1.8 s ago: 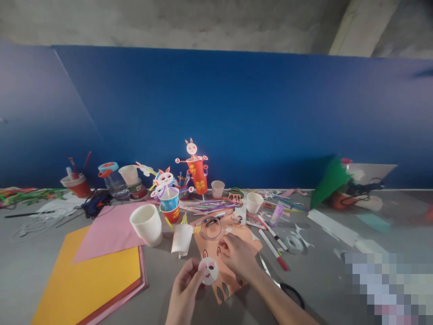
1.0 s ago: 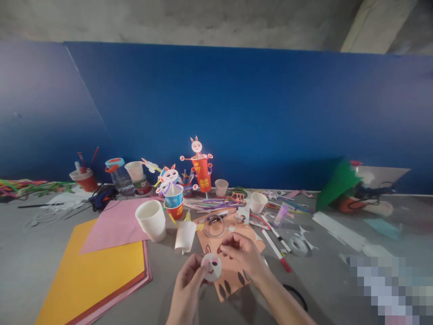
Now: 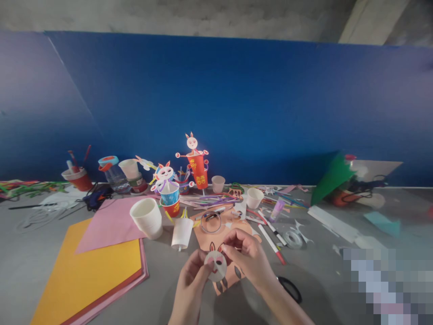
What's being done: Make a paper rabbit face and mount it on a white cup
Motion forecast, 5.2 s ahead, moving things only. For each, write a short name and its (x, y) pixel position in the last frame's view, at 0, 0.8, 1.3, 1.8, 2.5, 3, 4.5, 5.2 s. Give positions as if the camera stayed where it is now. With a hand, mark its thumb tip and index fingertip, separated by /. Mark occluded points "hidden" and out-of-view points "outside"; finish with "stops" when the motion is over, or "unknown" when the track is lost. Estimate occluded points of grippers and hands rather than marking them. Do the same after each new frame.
white paper rabbit face: (216, 265) (216, 265) (216, 266) (217, 266) (217, 265) (215, 264) (221, 252) (226, 247)
orange paper rabbit ear: (221, 247) (221, 248) (220, 248) (220, 247) (220, 247) (219, 246) (225, 239) (232, 235)
white cup with yellow straw arms: (181, 233) (181, 233) (181, 233) (181, 233) (181, 233) (181, 233) (181, 233) (182, 252)
right hand: (221, 247)/(226, 250) (222, 250)/(222, 250) (218, 255)/(219, 247) (219, 255)/(219, 245) (214, 252)/(227, 260) (217, 252)/(220, 260) (228, 252)/(230, 262) (232, 250)/(233, 256)

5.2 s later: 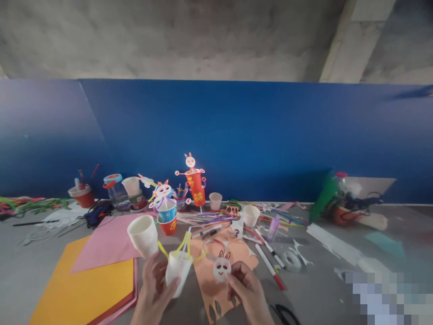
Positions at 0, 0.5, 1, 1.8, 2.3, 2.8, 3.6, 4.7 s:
white paper rabbit face: (222, 269) (226, 275) (223, 279) (211, 288) hidden hidden (218, 316) (230, 307)
orange paper rabbit ear: (228, 255) hidden hidden hidden hidden hidden (234, 324) (236, 317)
white cup with yellow straw arms: (177, 273) (186, 284) (180, 278) (203, 261) (197, 259) (202, 253) stops
thin roll of double-sided tape: (214, 249) (214, 249) (214, 249) (214, 249) (217, 251) (222, 272) (222, 277) (209, 266)
left hand: (176, 274)/(160, 253) (185, 290)/(180, 267) (177, 279)/(165, 255) (197, 289)/(205, 289) (204, 293)/(219, 291) (208, 294)/(215, 304) (218, 315)/(220, 317) (214, 304)/(222, 310)
right hand: (228, 272)/(230, 279) (232, 276)/(231, 280) (235, 282)/(231, 288) (244, 279)/(240, 281) (227, 266)/(226, 267) (227, 280)/(234, 276) (250, 266)/(241, 280) (238, 269)/(234, 267)

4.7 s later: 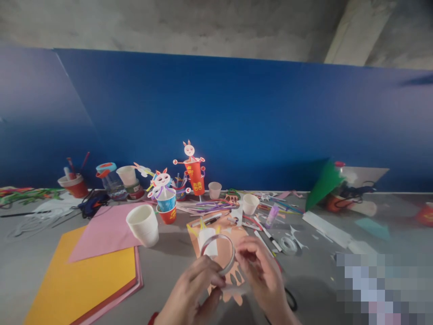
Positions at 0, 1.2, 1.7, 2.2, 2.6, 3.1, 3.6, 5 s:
white paper rabbit face: (232, 290) (228, 285) (226, 287) (225, 287) (226, 288) (220, 290) (188, 285) (215, 287)
orange paper rabbit ear: (238, 299) hidden hidden hidden hidden (221, 306) hidden (217, 317)
thin roll of double-sided tape: (218, 255) (213, 251) (212, 251) (210, 251) (208, 253) (202, 258) (182, 264) (194, 274)
small white strip of tape: hidden hidden hidden hidden hidden (227, 269) (235, 254) (218, 275)
left hand: (217, 288)/(225, 293) (217, 282)/(225, 288) (218, 282)/(225, 290) (217, 282)/(224, 292) (214, 284)/(222, 293) (204, 291)/(212, 292) (177, 277)/(186, 271) (198, 282)/(206, 274)
right hand: (240, 255)/(236, 253) (229, 272)/(231, 277) (228, 270)/(232, 280) (227, 271)/(233, 284) (227, 275)/(231, 287) (230, 262)/(238, 274) (238, 256)/(235, 259) (220, 278)/(223, 288)

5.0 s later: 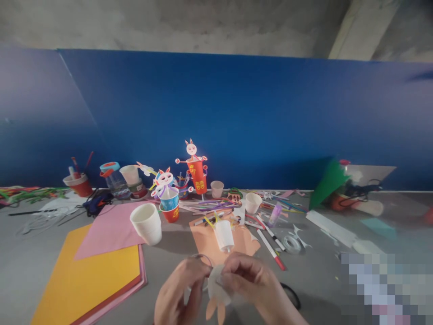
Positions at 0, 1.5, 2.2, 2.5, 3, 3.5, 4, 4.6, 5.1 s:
white paper rabbit face: (219, 284) (223, 276) (217, 275) (218, 276) (216, 286) (220, 274) (218, 271) (215, 274) (215, 274)
orange paper rabbit ear: (221, 313) (220, 304) (217, 308) (216, 310) (214, 313) (224, 299) hidden hidden hidden
small white strip of tape: (222, 273) (218, 264) hidden hidden hidden hidden hidden hidden hidden
left hand: (201, 279)/(209, 271) (215, 268)/(214, 279) (215, 269)/(208, 283) (217, 272)/(208, 282) (214, 278)/(208, 282) (212, 270)/(207, 291) (215, 273)/(216, 292) (212, 278)/(213, 292) (211, 278)/(212, 292)
right hand: (224, 276)/(227, 285) (233, 273)/(219, 271) (233, 277)/(215, 263) (234, 284)/(222, 283) (226, 286)/(215, 284) (244, 270)/(229, 263) (225, 274)/(220, 279) (221, 278)/(218, 282) (222, 278)/(216, 281)

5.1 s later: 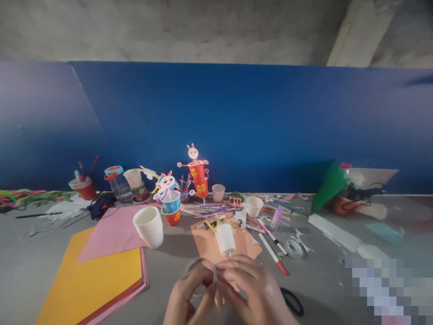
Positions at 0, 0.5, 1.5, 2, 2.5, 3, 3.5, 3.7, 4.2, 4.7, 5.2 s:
white paper rabbit face: (216, 277) (215, 278) (219, 278) (218, 277) (219, 278) (219, 278) (221, 278) (223, 279) (225, 273) stops
left hand: (213, 282)/(213, 296) (213, 282)/(217, 290) (217, 280)/(220, 293) (217, 283)/(219, 295) (215, 281)/(218, 293) (216, 280)/(218, 294) (218, 281)/(217, 293) (217, 279)/(217, 289) (219, 273)/(220, 290) (220, 272)/(224, 281) (219, 271)/(221, 281)
right hand: (223, 282)/(218, 285) (223, 281)/(216, 284) (228, 278)/(219, 284) (224, 281)/(219, 286) (229, 281)/(222, 287) (228, 279)/(222, 286) (232, 277)/(228, 288) (236, 272)/(230, 280) (277, 243)/(272, 243) (268, 241)/(267, 247) (254, 252)/(250, 249)

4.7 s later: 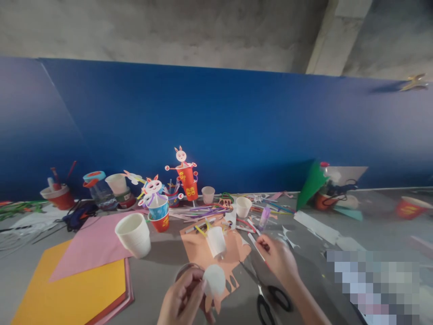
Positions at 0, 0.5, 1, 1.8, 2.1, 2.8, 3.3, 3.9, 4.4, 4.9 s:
white paper rabbit face: (214, 280) (215, 281) (213, 283) (233, 232) (240, 234) (225, 242) (229, 236) (226, 247) (218, 248) (221, 242)
orange paper rabbit ear: hidden hidden hidden hidden hidden hidden hidden (235, 232) (220, 229) (227, 225)
white cup with yellow straw arms: (216, 241) (216, 241) (216, 241) (209, 253) (212, 280) (216, 297) (220, 300) (217, 303) (220, 305) (221, 307)
left hand: (209, 278)/(213, 287) (208, 277)/(211, 287) (202, 279)/(209, 281) (209, 254)/(197, 235) (208, 291)/(195, 246) (217, 319)/(217, 269) (173, 249)/(203, 252) (215, 269)/(217, 272) (217, 267)/(220, 267) (217, 266)/(220, 266)
right hand: (257, 241)/(257, 247) (244, 254)/(240, 251) (226, 280)/(224, 289) (238, 235)/(241, 238) (246, 232)/(247, 234) (234, 242)/(237, 251) (237, 238)/(241, 251) (234, 243)/(239, 247) (223, 245)/(223, 237) (225, 239)/(228, 235)

